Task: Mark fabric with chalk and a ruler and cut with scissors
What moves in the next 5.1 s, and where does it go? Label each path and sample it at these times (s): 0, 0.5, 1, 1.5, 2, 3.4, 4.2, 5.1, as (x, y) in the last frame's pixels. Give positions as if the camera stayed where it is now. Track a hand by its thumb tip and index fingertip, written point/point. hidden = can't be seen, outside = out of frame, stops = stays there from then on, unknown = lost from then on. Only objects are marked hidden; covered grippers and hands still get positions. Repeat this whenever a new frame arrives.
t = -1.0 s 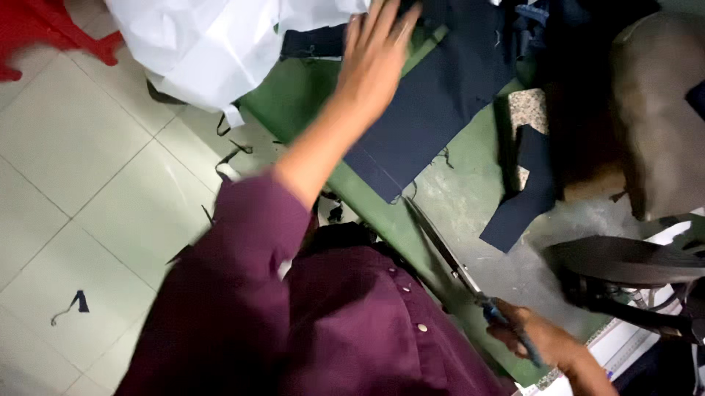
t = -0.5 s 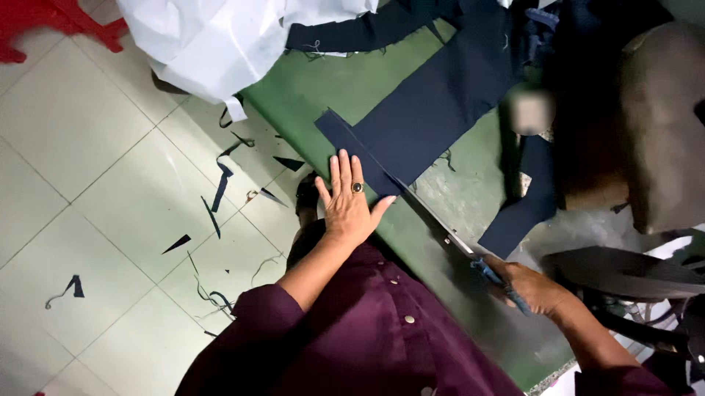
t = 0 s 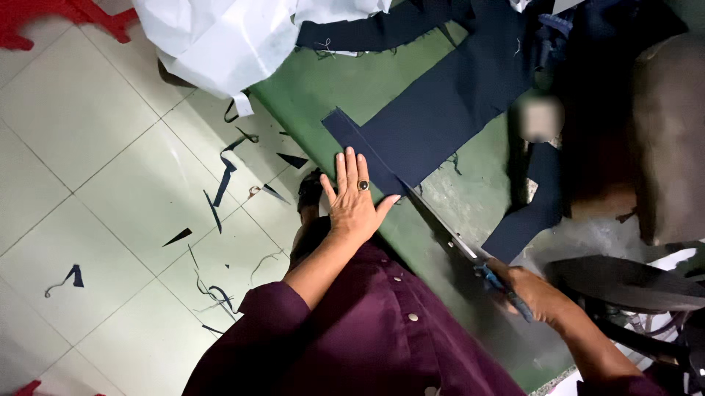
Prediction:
large blue-handled scissors: (465, 250) (453, 234) (439, 218) (426, 204) (424, 199) (487, 270) (523, 321) (535, 287)
long navy fabric panel: (438, 108) (438, 108) (438, 108) (438, 108) (438, 108) (438, 108) (472, 99) (465, 95)
left hand: (396, 199)/(361, 157) (397, 199)/(360, 157) (397, 199)/(361, 156) (397, 198)/(361, 156) (363, 152)/(334, 115) (341, 128)/(325, 106) (420, 178)/(425, 157) (411, 175)/(422, 170)
right hand: (487, 291)/(485, 281) (475, 277)/(473, 267) (458, 259)/(459, 249) (444, 258)/(445, 233) (449, 262)/(437, 229) (467, 299)/(482, 292) (491, 341)/(518, 348) (499, 253)/(502, 259)

